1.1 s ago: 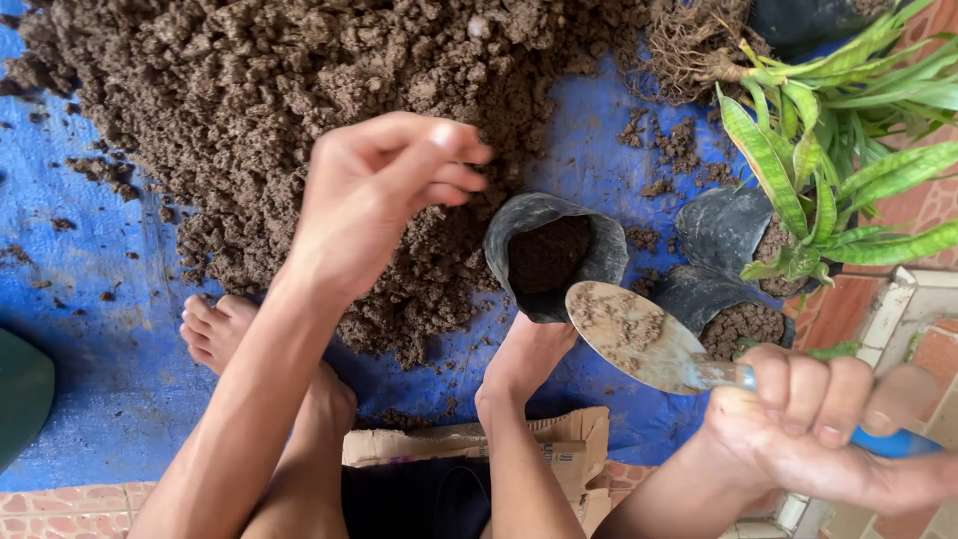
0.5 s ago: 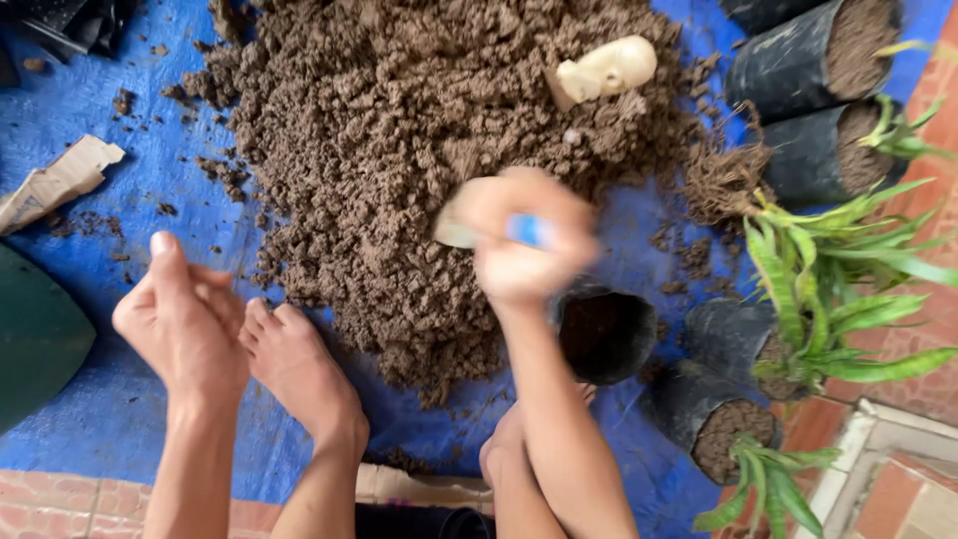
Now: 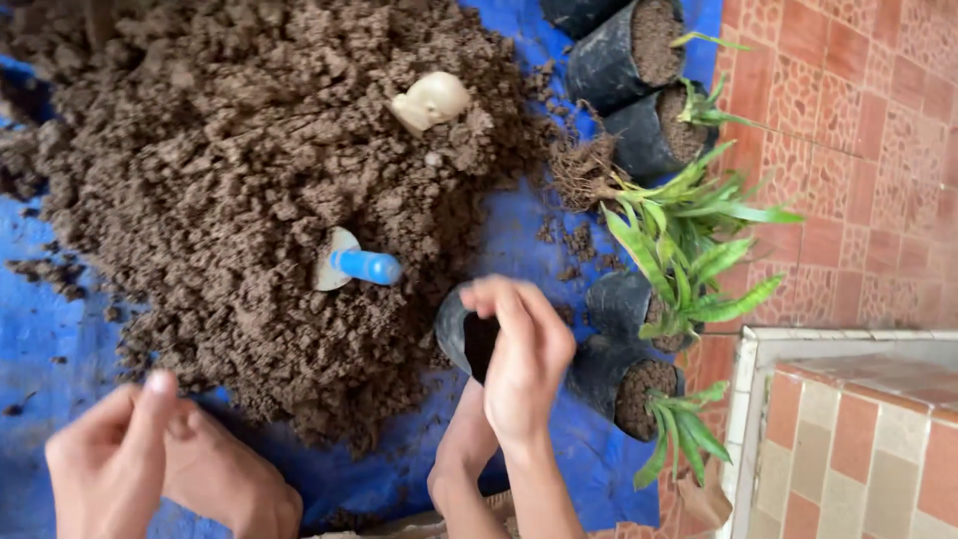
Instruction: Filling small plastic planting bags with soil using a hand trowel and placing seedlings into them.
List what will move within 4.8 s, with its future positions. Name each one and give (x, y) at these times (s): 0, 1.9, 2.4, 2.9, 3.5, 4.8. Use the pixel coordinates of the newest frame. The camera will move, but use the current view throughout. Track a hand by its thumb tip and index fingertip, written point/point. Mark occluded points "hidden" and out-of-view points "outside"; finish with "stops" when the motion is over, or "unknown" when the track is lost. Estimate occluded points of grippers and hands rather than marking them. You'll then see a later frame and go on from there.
bare-root seedling with broad green leaves: hidden (627, 346) (528, 383) (538, 375) (505, 356) (510, 349)
left hand: (162, 380)/(183, 436) (256, 508)/(266, 488) (259, 478)/(272, 497) (472, 476)/(466, 422) (477, 422)/(474, 434) (480, 440)/(477, 452)
right hand: (506, 297)/(475, 295) (561, 341)/(567, 310) (502, 380)/(507, 351) (502, 363)/(517, 347) (494, 387)/(521, 340) (539, 382)/(542, 368)

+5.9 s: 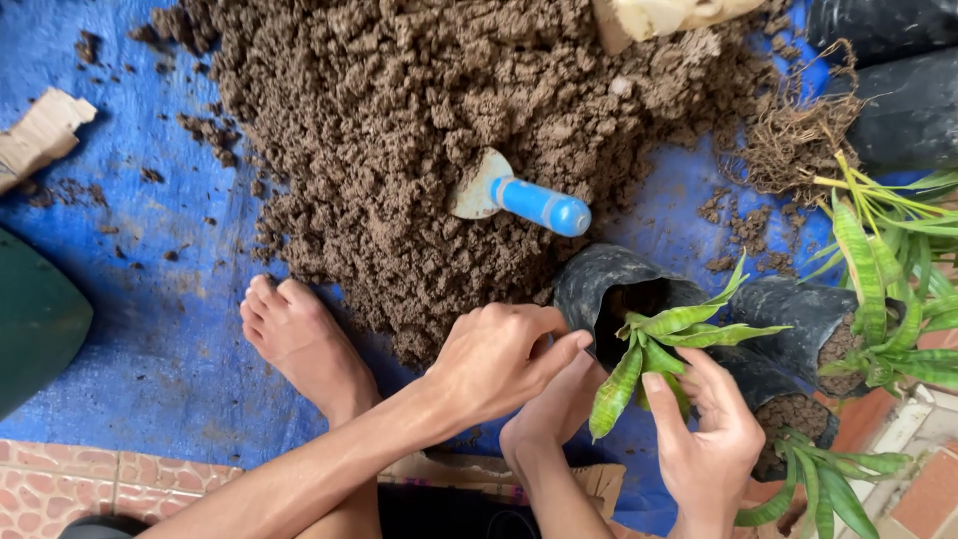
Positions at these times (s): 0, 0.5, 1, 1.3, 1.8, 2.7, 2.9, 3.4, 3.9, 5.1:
hand trowel with blue handle: (506, 193) (506, 193) (506, 193) (506, 193) (511, 185) (707, 184) (766, 184) (523, 145) (585, 168) (646, 242)
bare-root seedling with broad green leaves: (647, 332) (701, 362) outside hidden outside outside outside stops
left hand: (574, 341)/(548, 354) (596, 363)/(611, 318) (524, 334)/(549, 306) (105, 127)/(244, 120) (376, 43)/(367, 35) (398, 68)/(361, 73) (308, 137)/(285, 121) (345, 326)/(331, 299) (346, 341)/(339, 326) (345, 339)/(342, 329)
right hand: (652, 383)/(680, 352) (714, 407)/(719, 382) (592, 465)/(591, 434) (630, 355)/(619, 309) (478, 214)/(510, 140) unknown

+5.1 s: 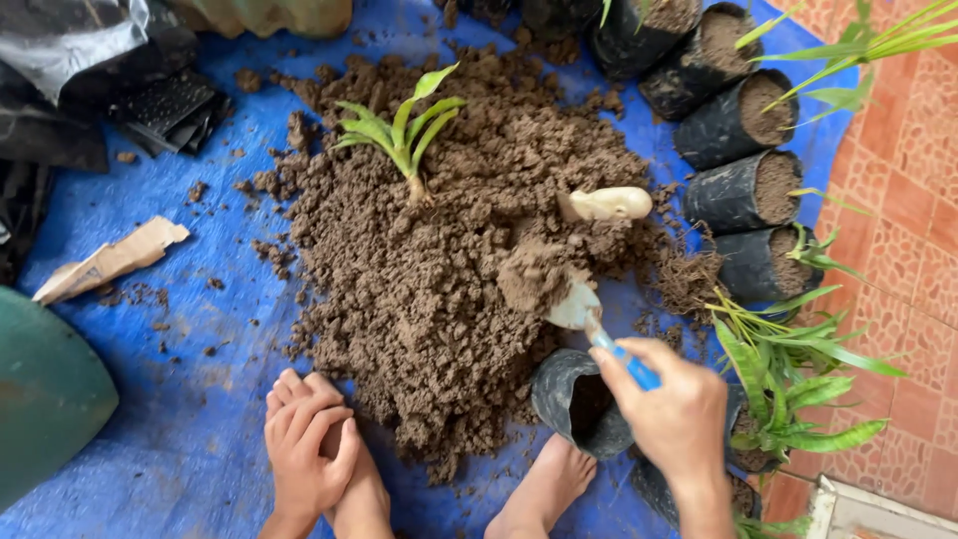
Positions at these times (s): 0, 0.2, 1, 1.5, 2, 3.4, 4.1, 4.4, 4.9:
hand trowel with blue handle: (594, 329) (556, 335) (539, 325) (606, 299) (587, 379) (574, 368) (522, 376) (526, 372) (592, 427)
left hand: (352, 426)/(351, 416) (353, 420)/(350, 413) (352, 415)/(350, 413) (350, 409)/(348, 410) (352, 409)/(350, 406) (340, 404)/(342, 395) (433, 342)/(437, 323) (441, 333)/(447, 306) (470, 316)/(496, 291)
right hand: (598, 354)/(617, 344) (571, 365)/(588, 351) (540, 372)/(560, 368) (577, 355)/(605, 348) (612, 425)/(615, 400) (568, 427)/(582, 388) (513, 422)/(518, 384) (534, 424)/(525, 387) (631, 512)/(608, 460)

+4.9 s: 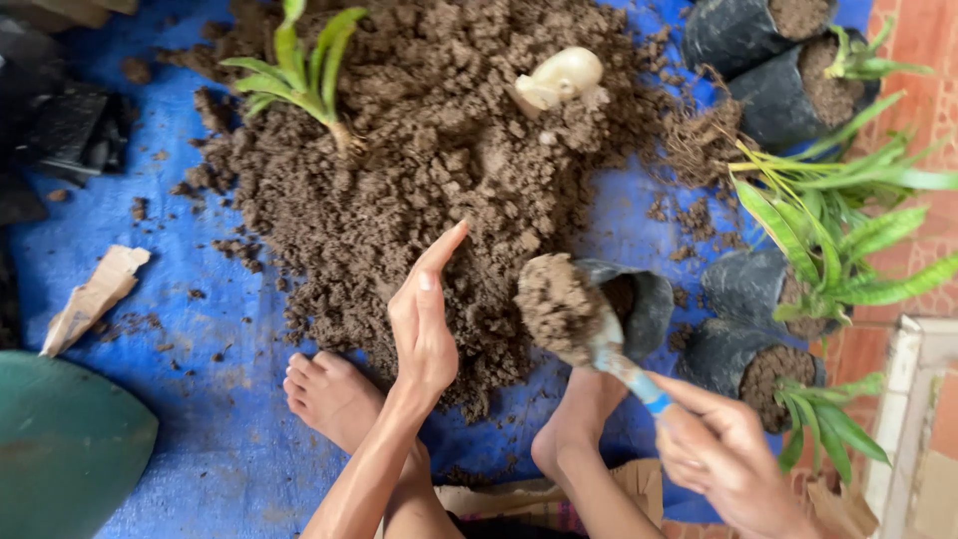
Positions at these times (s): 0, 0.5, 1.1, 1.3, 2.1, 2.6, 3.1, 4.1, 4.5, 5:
hand trowel with blue handle: (605, 353) (674, 387) (675, 321) (690, 336) (676, 328) (677, 326) (692, 338) (669, 325) (688, 330) (671, 331)
left hand: (430, 272)/(464, 230) (584, 252)/(614, 242) (586, 224)/(623, 240) (585, 227)/(623, 243) (593, 232)/(622, 255) (582, 232)/(615, 254) (576, 234)/(613, 254) (569, 239)/(608, 252) stops
right hand: (669, 424)/(638, 374) (727, 443)/(693, 412) (690, 364)/(703, 322) (704, 355)/(716, 335) (702, 342)/(708, 324) (720, 345)/(728, 325) (743, 355)/(749, 337) (706, 344)/(717, 327) (736, 352)/(740, 328) (704, 345)/(713, 327)

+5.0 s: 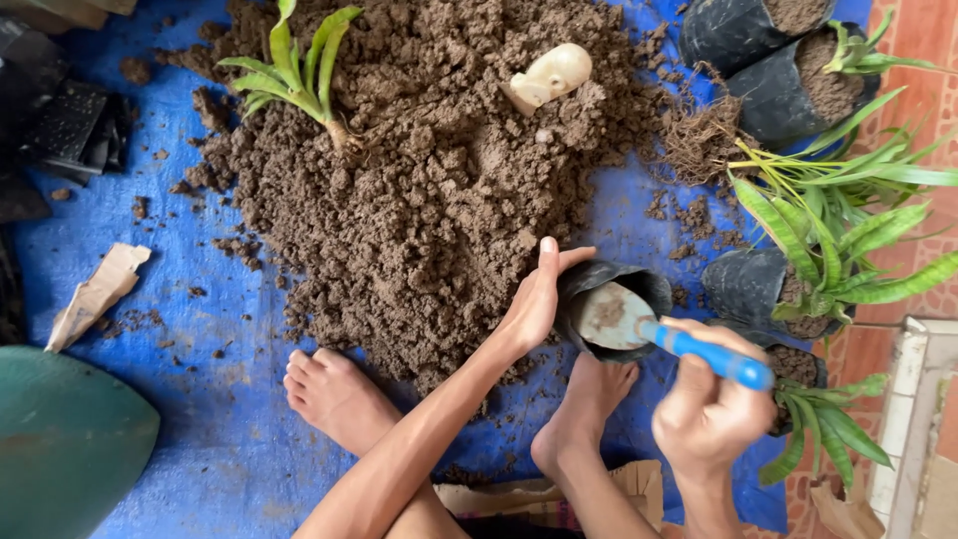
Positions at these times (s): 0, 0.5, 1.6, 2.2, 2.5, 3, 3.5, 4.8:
left hand: (548, 241)/(594, 251) (547, 243)/(590, 244) (544, 239)/(588, 243) (542, 239)/(585, 243) (540, 242)/(585, 245) (540, 245)/(587, 245) (543, 242)/(590, 245) (536, 250)/(575, 248)
right hand: (687, 347)/(695, 329) (680, 344)/(691, 329) (679, 349)/(688, 336) (667, 335)/(676, 325) (665, 335)/(677, 324) (681, 343)/(687, 325) (687, 346)/(697, 325) (693, 352)/(699, 335)

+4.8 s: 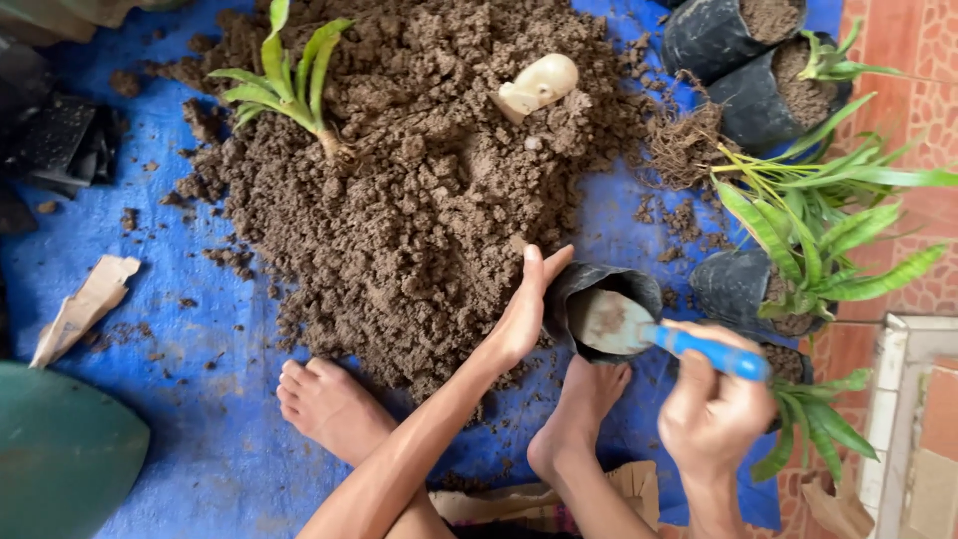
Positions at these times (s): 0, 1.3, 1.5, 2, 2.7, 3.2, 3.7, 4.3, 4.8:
hand trowel with blue handle: (653, 334) (676, 318) (679, 321) (664, 327) (673, 316) (690, 329) (683, 323) (673, 314) (668, 323)
left hand: (536, 244)/(574, 242) (575, 241)/(581, 253) (577, 243)/(580, 255) (560, 250)/(566, 256) (558, 251)/(568, 255) (554, 246)/(566, 252) (565, 240)/(576, 253) (565, 237)/(577, 252) (548, 249)/(560, 256)
right hand: (691, 343)/(697, 326) (693, 319)/(684, 320) (703, 325)/(689, 326) (688, 336)/(696, 320) (696, 340)/(701, 324) (702, 332)/(701, 325) (706, 332)/(693, 325) (689, 318)/(678, 315) (678, 334)/(688, 317)

